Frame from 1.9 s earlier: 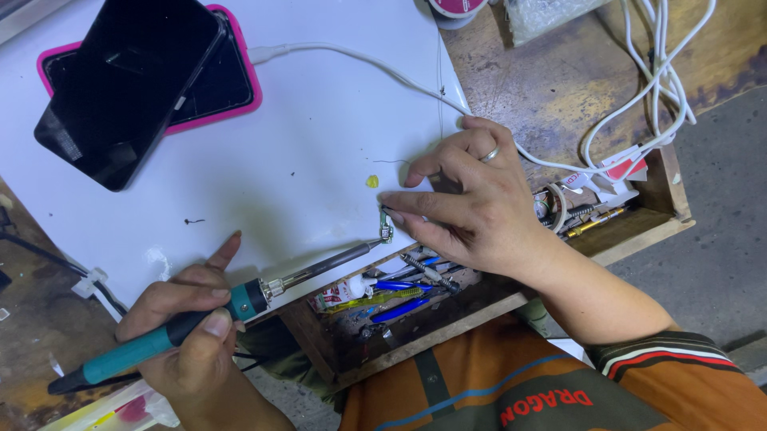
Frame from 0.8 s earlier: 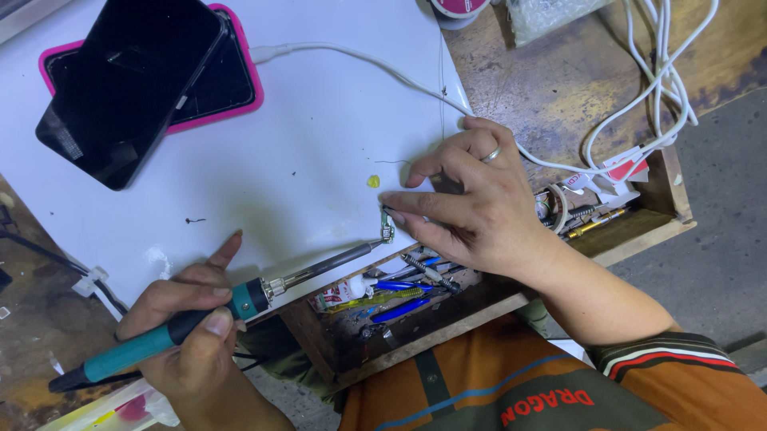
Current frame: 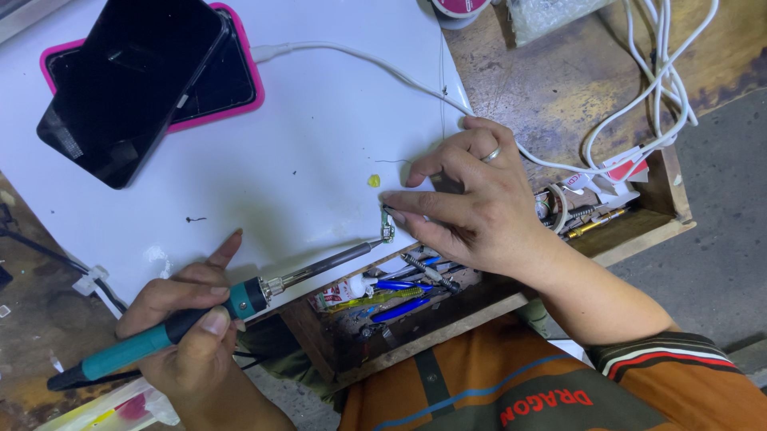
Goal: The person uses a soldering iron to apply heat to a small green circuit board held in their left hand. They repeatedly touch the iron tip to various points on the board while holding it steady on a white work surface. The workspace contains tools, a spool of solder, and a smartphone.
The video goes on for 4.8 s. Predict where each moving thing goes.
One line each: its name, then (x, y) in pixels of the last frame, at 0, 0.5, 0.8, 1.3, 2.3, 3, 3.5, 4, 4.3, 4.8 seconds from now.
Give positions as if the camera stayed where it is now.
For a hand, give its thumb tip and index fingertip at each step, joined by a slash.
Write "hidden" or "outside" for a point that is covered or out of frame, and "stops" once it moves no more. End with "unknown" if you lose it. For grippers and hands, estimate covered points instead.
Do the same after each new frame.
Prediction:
teal and black soldering iron: (241, 300) (243, 302) (239, 301) (244, 300) (242, 302) (234, 305) (242, 300) (232, 301) (231, 298) (241, 285)
small green circuit board: (387, 225) (385, 226) (386, 225) (386, 224) (386, 225) (385, 225) (386, 225) (386, 225) (392, 225) (383, 210)
left hand: (215, 315)/(216, 299) (217, 313)/(217, 301) (213, 316)/(214, 300) (220, 312)/(218, 301) (216, 314)/(216, 299) (209, 315)/(207, 305) (218, 312)/(219, 300) (208, 315)/(207, 304) (204, 314)/(205, 301) (218, 296)/(220, 283)
right hand: (404, 222)/(389, 206) (403, 223)/(387, 204) (404, 221)/(389, 205) (403, 222)/(387, 204) (404, 224)/(387, 205) (403, 222)/(387, 205) (403, 222)/(387, 205) (401, 221)/(387, 203) (407, 223)/(383, 199) (410, 255)/(386, 192)

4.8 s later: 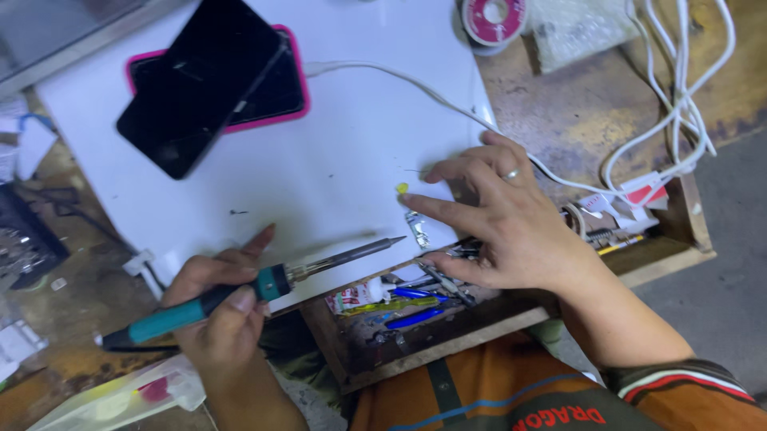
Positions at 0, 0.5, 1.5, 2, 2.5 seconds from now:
teal and black soldering iron: (267, 284) (327, 263) (268, 230) stops
left hand: (245, 293)/(248, 281) (313, 260)/(309, 259) (243, 237)/(237, 228) (248, 237)/(243, 228) (247, 238)/(244, 229)
right hand: (428, 262)/(407, 201) (475, 274)/(462, 223) (417, 244)/(405, 198) stops

